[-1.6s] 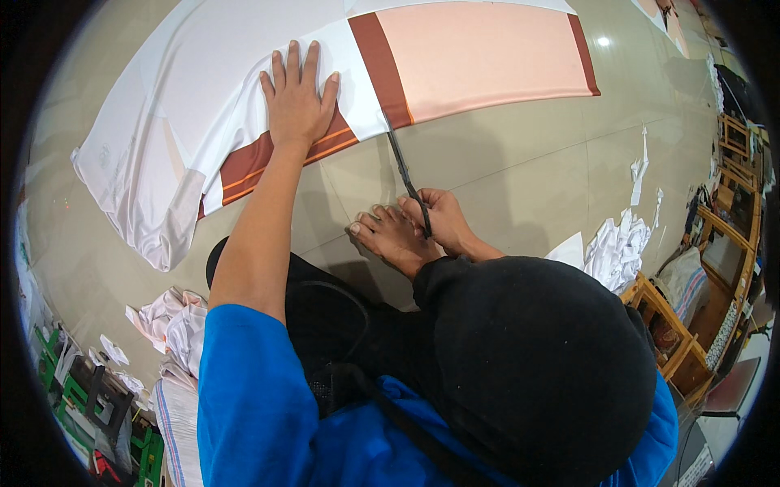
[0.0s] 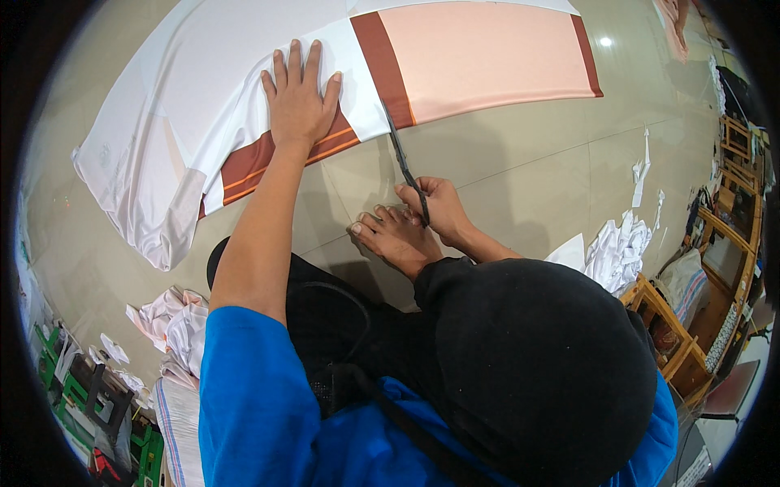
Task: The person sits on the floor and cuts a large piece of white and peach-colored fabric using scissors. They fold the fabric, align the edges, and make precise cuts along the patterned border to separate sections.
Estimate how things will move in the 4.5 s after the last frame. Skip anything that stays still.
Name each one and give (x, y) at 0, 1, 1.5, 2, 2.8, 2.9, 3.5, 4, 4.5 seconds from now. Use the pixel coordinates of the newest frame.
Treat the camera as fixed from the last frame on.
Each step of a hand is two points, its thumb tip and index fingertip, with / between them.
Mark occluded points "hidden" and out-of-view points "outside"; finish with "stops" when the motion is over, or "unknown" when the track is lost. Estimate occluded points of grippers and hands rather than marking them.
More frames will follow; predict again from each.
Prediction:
black scissors: (403, 166) (399, 152) (398, 147) (393, 137) (390, 128) (391, 127) (388, 117) (387, 117) (383, 102)
right hand: (398, 187)/(410, 205) (392, 173)/(407, 191) (391, 169)/(407, 188) (386, 160)/(399, 175) (381, 147)/(399, 164) (381, 147)/(398, 164) (376, 134)/(395, 152) (376, 136)/(392, 153) (371, 120)/(390, 140)

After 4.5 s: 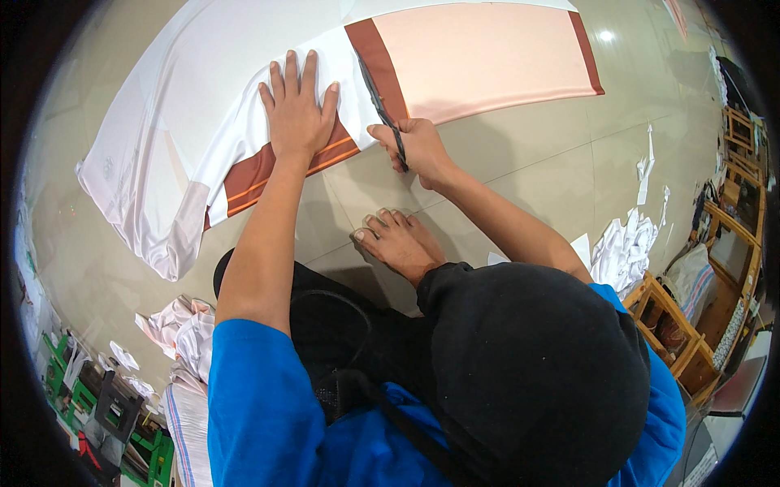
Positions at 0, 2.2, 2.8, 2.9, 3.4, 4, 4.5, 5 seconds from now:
black scissors: (381, 110) (371, 86) (368, 76) (368, 76) (369, 77) (500, 33) (545, 53) (548, 74)
large white printed fabric: hidden (227, 104) (227, 103) (227, 103) (227, 102) (211, 98) (246, 113) (293, 130)
small peach and white fabric panel: (475, 52) (475, 52) (475, 52) (475, 52) (475, 52) (462, 36) (485, 44) (524, 63)
right hand: (370, 128)/(391, 148) (360, 101)/(378, 117) (358, 93)/(378, 109) (358, 92)/(378, 107) (359, 93)/(376, 107) (478, 53)/(517, 50) (529, 72)/(562, 63) (531, 93)/(564, 84)

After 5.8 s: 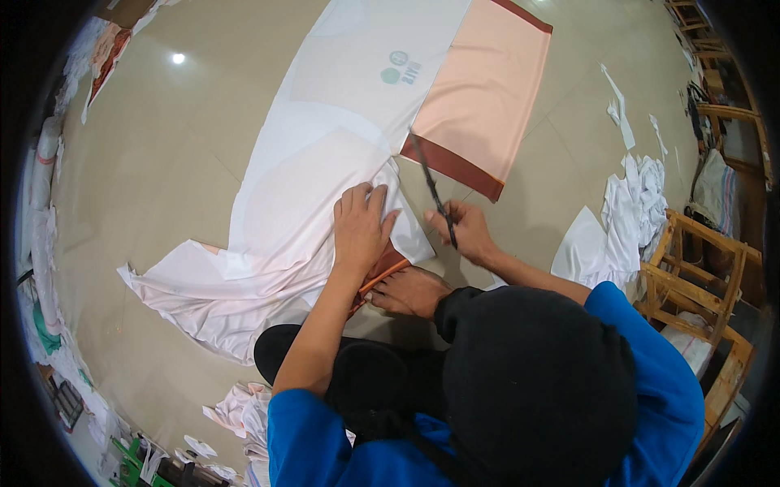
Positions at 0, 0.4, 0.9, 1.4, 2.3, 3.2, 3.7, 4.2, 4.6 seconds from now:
black scissors: (434, 192) (427, 213) (406, 197) (402, 194) (405, 194) (414, 189) (418, 184) (415, 175) (415, 172)
left hand: (392, 212)/(382, 189) (377, 205)/(373, 193) (380, 206)/(375, 194) (379, 210)/(376, 195) (384, 209)/(379, 197) stops
right hand: (426, 216)/(441, 227) (425, 227)/(432, 244) (398, 208)/(408, 228) (390, 205)/(400, 226) (394, 207)/(407, 224) (409, 209)/(426, 222) (412, 204)/(431, 215) (410, 196)/(425, 206) (415, 196)/(428, 203)

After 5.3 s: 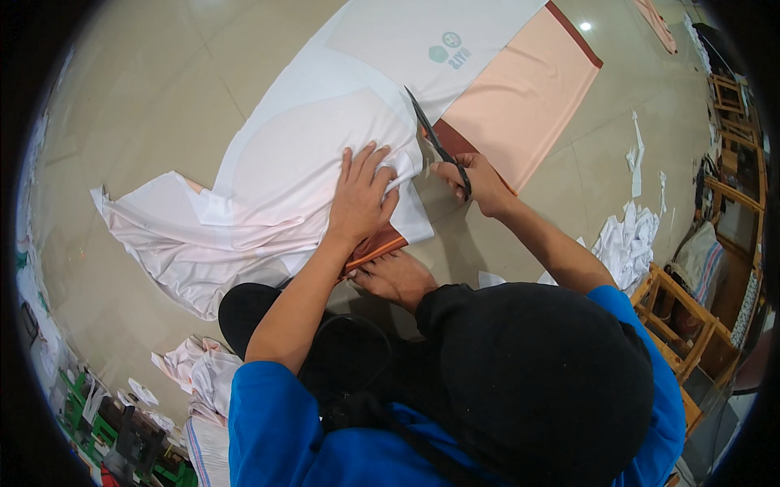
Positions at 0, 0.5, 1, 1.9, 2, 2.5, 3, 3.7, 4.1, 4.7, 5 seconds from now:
black scissors: (436, 144) (436, 139) (437, 129) (437, 121) (435, 117) (432, 111) (429, 104) (424, 95) (414, 86) (407, 79) (406, 76)
right hand: (433, 166)/(446, 177) (437, 168)/(451, 173) (441, 153)/(453, 161) (443, 145)/(456, 153) (441, 141)/(453, 149) (439, 136)/(448, 141) (437, 128)/(452, 135) (433, 119)/(453, 122) (423, 110)/(444, 112) (413, 100)/(433, 103) (413, 97)/(431, 99)

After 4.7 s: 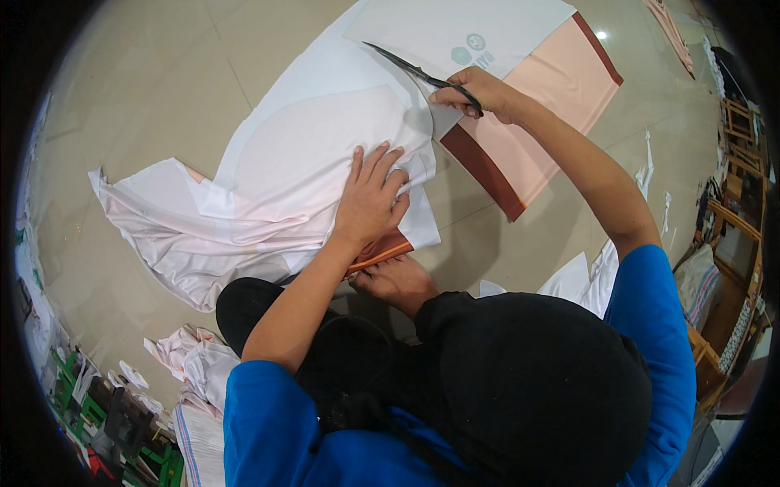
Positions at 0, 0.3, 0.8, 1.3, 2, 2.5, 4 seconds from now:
black scissors: (427, 78) (426, 75) (427, 77) (414, 68) (403, 60) (392, 54) (541, 198)
large white printed fabric: (282, 191) (281, 192) (281, 193) (281, 192) (280, 192) (280, 191) (293, 178)
left hand: (400, 193)/(402, 180) (400, 193)/(402, 180) (402, 194)/(402, 179) (400, 194)/(402, 181) (401, 194)/(402, 180) (402, 194)/(402, 181) (442, 217)/(445, 192)
right hand: (431, 101)/(451, 105) (431, 98)/(449, 102) (433, 101)/(455, 103) (419, 92)/(440, 93) (409, 83)/(429, 86) (398, 77)/(425, 77) (534, 210)/(544, 224)

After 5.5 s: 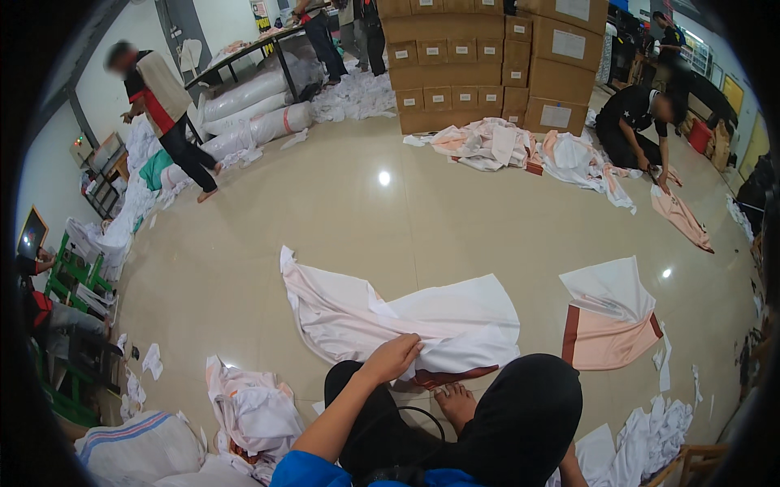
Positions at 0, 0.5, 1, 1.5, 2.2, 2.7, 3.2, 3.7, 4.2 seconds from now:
large white printed fabric: (396, 326) (390, 320) (447, 305) (420, 272) (444, 353) (429, 302) (422, 309) (411, 303) (392, 298)
left hand: (423, 345)/(416, 344) (449, 343)/(437, 328) (306, 311)/(305, 297) (227, 236)/(238, 218) (179, 342)/(180, 331) (260, 375)/(262, 358) (278, 391)/(275, 373) (250, 367)/(247, 351) (257, 330)/(261, 321)
right hand: (547, 419)/(554, 414) (459, 340)/(459, 330) (542, 286)/(538, 268) (591, 154)/(583, 144) (661, 329)/(662, 309) (538, 372)/(537, 356) (540, 380)/(540, 374) (564, 360)/(562, 353) (555, 290)/(550, 293)

